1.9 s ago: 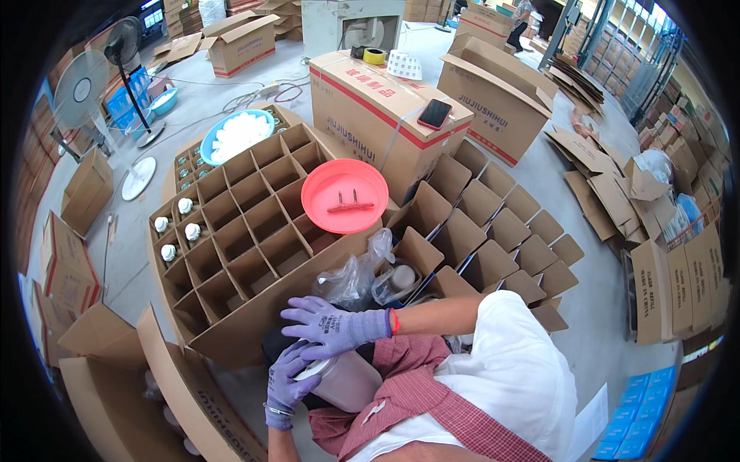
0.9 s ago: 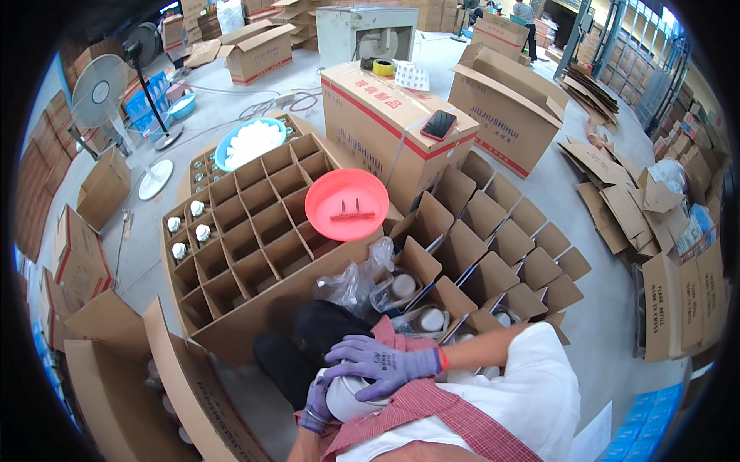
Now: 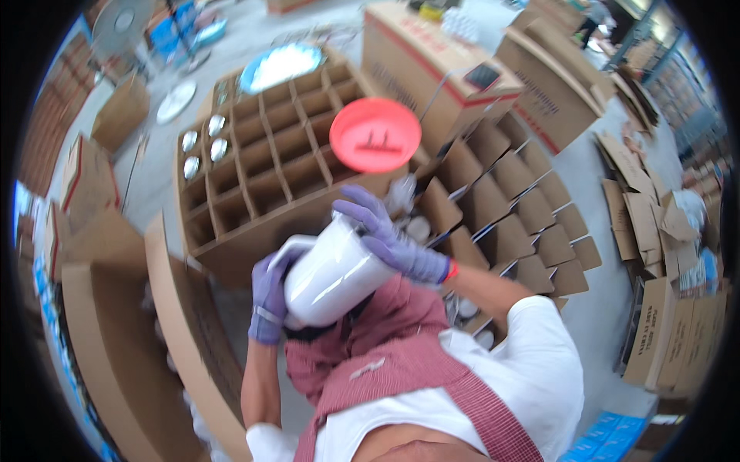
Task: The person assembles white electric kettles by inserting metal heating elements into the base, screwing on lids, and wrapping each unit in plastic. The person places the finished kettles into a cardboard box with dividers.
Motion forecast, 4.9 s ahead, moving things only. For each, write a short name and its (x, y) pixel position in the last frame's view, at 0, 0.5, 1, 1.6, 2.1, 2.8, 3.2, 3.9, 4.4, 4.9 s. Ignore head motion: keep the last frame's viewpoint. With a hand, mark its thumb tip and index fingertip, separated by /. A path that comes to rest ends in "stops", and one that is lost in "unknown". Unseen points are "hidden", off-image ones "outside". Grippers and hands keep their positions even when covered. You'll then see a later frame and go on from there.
white kettle body with handle: (335, 273) (328, 247) (276, 229) (341, 304) (301, 256) (335, 306) (355, 288) (220, 323) (325, 304) (267, 241)
round white base cap with black center: (356, 225) (355, 211) (350, 245) (344, 283) hidden hidden hidden hidden (312, 273) (311, 272)
red two-pronged tool: (379, 147) (379, 147) (375, 149) (349, 247) (340, 167) (390, 141) stops
white cup-shaped lid: hidden hidden hidden hidden hidden hidden (200, 357) (161, 291) (381, 227) (353, 255)
left hand: (297, 260)/(306, 252) (278, 250)/(287, 235) (265, 256)/(271, 242) (329, 286)/(342, 281) (260, 280)/(266, 265) (171, 360)/(174, 349) (186, 340)/(189, 345) (172, 305)/(138, 272) (320, 318)/(291, 296) (247, 275)/(259, 289)
right hand: (357, 229)/(344, 209) (354, 226)/(334, 190) (378, 146)/(377, 135) (373, 263)/(355, 269) (328, 170)/(336, 169) (310, 276)/(291, 273) (314, 252)/(303, 254) (169, 302)/(151, 253) (385, 222)/(381, 198) (357, 271)/(344, 247)

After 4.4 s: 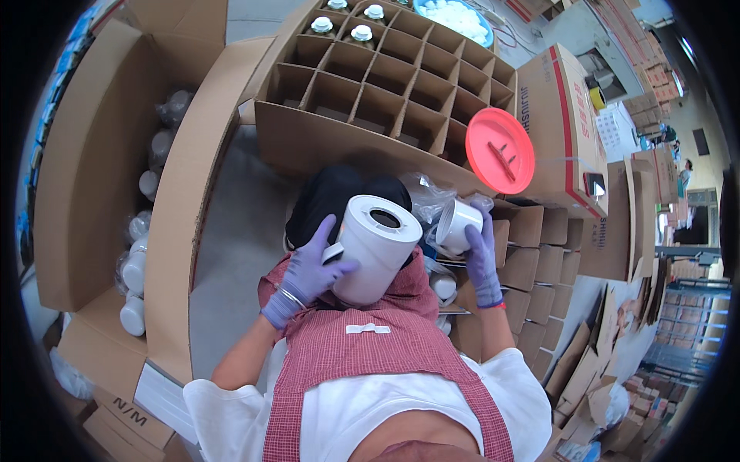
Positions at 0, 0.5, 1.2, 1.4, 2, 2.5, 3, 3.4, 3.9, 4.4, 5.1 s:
white kettle body with handle: (372, 254) (384, 163) (364, 246) (364, 246) (364, 246) (364, 246) (353, 247) (360, 237) (522, 194) (513, 404) hidden
round white base cap with black center: (384, 218) (383, 217) (381, 215) (381, 215) (381, 215) (381, 215) (354, 222) hidden hidden hidden hidden
white cup-shaped lid: (459, 225) (438, 237) hidden hidden hidden hidden hidden hidden (491, 266) hidden hidden
clear plastic bag: (425, 196) (425, 196) (418, 202) (423, 146) (432, 113) (411, 133) (370, 257) (375, 226) (537, 167) (520, 396) hidden
left hand: (351, 260)/(334, 218) (325, 172)/(327, 196) (308, 218)/(321, 218) (310, 149)/(317, 139) (389, 134)/(389, 129) (330, 133)/(339, 125) (308, 253)/(303, 247) (302, 228)/(306, 204) (446, 199)/(446, 168) (458, 321)/(475, 322) (303, 178)/(317, 157)
right hand: (469, 227)/(475, 202) (433, 252)/(434, 222) (426, 190)/(435, 186) (443, 108)/(444, 107) (425, 55)/(450, 43) (399, 169)/(403, 160) (379, 273)/(379, 265) (375, 298)/(381, 276) (459, 273)/(510, 268) (504, 410)/(512, 411) (499, 347)/(495, 342)

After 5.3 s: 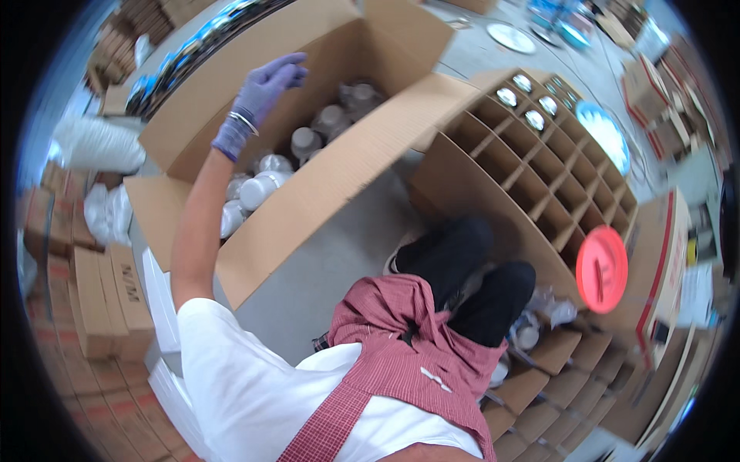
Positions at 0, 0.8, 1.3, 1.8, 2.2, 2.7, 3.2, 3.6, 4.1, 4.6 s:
white kettle body with handle: (267, 186) (277, 179) (451, 87) (483, 270) (489, 310) (487, 303) (466, 300) (457, 290) stops
white cup-shaped lid: (254, 193) (259, 195) (391, 101) (613, 272) stops
round white base cap with black center: hidden hidden hidden hidden (489, 270) (504, 274) (510, 261) (538, 200) (576, 208) (581, 215)
left hand: (297, 75)/(308, 68) (267, 169)/(274, 187) (327, 123)/(362, 124) (426, 257)/(452, 266) (475, 222)/(489, 236) (472, 225)/(486, 232) (484, 280)/(504, 245) (503, 199)/(519, 198) (510, 257)/(525, 240) (509, 216)/(518, 208)
right hand: (542, 426)/(541, 424) (406, 193)/(404, 155) (331, 143)/(326, 106) (598, 264)/(622, 267) (479, 295)/(487, 284) (517, 293)/(519, 285) (505, 271)/(521, 246) (520, 225)/(541, 194) (564, 200)/(578, 203) (522, 116)/(525, 111)

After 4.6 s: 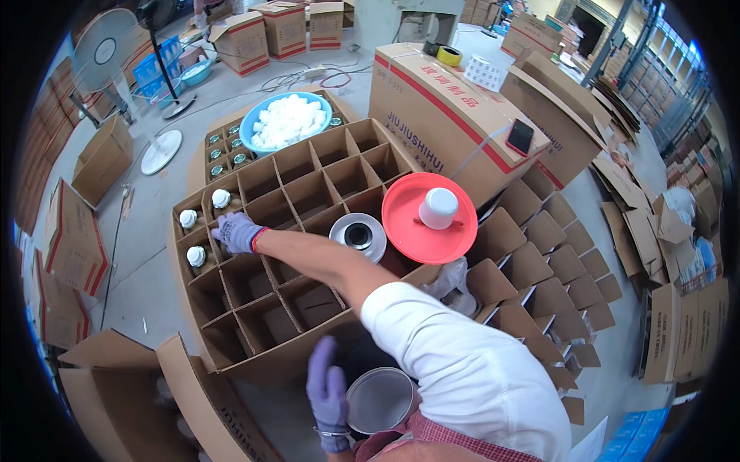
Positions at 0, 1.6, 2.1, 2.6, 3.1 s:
white kettle body with handle: (382, 403) (384, 436) (387, 429) (407, 413) (409, 420)
round white base cap with black center: (357, 238) (357, 238) (357, 238) (357, 238) (319, 311)
silver glass liner with white stopper: (227, 233) (393, 416) (412, 402) (405, 398) (401, 412)
left hand: (331, 368)/(323, 346) (349, 427)/(354, 407) (399, 408)/(364, 382) (395, 401)/(386, 388) (320, 355)/(312, 329)
right hand: (221, 247)/(217, 238) (440, 453)/(397, 439) (425, 439)/(407, 407) (403, 317)/(392, 306) (350, 319)/(322, 299)

